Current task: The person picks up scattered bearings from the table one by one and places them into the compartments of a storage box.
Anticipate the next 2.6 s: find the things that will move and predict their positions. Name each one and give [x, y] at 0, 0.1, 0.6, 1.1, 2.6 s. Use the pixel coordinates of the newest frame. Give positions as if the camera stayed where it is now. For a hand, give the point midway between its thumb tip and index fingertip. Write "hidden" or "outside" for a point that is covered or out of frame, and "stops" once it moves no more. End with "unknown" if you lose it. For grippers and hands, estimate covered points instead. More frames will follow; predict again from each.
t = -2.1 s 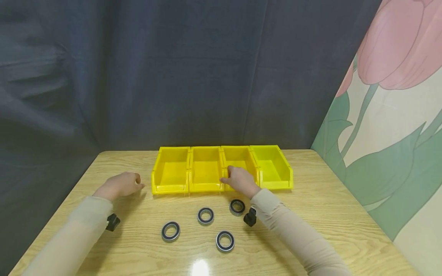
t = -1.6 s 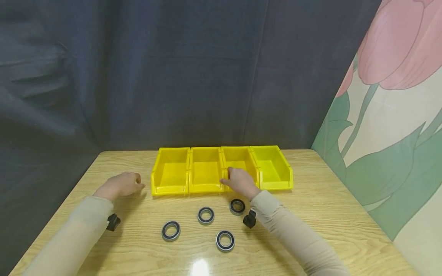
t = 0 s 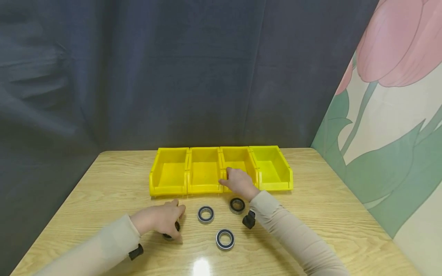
black and silver ring bearing: [171, 229] [171, 229] [173, 230] [173, 228] [166, 154]
left hand: [186, 231] [185, 233] [182, 236] [179, 235] [175, 157]

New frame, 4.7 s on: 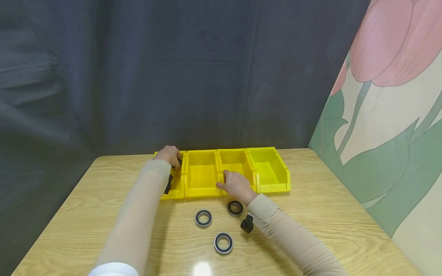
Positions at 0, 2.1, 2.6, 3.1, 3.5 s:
black and silver ring bearing: [176, 162] hidden hidden hidden [177, 171]

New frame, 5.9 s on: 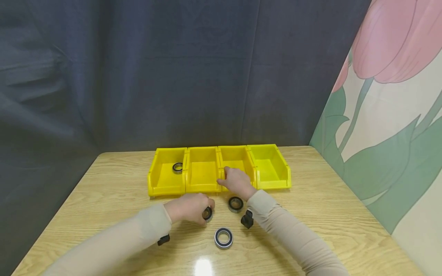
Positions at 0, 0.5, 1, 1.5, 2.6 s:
black and silver ring bearing: [206, 213] [206, 214] [206, 214] [203, 193] [205, 143]
left hand: [214, 220] [212, 219] [212, 220] [211, 198] [213, 147]

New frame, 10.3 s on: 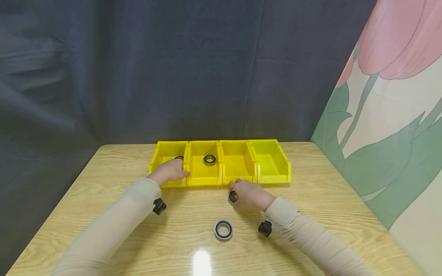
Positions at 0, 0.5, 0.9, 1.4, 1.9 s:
black and silver ring bearing: [235, 197] [234, 198] [235, 198] [243, 185] hidden
right hand: [237, 200] [235, 202] [237, 202] [244, 188] unknown

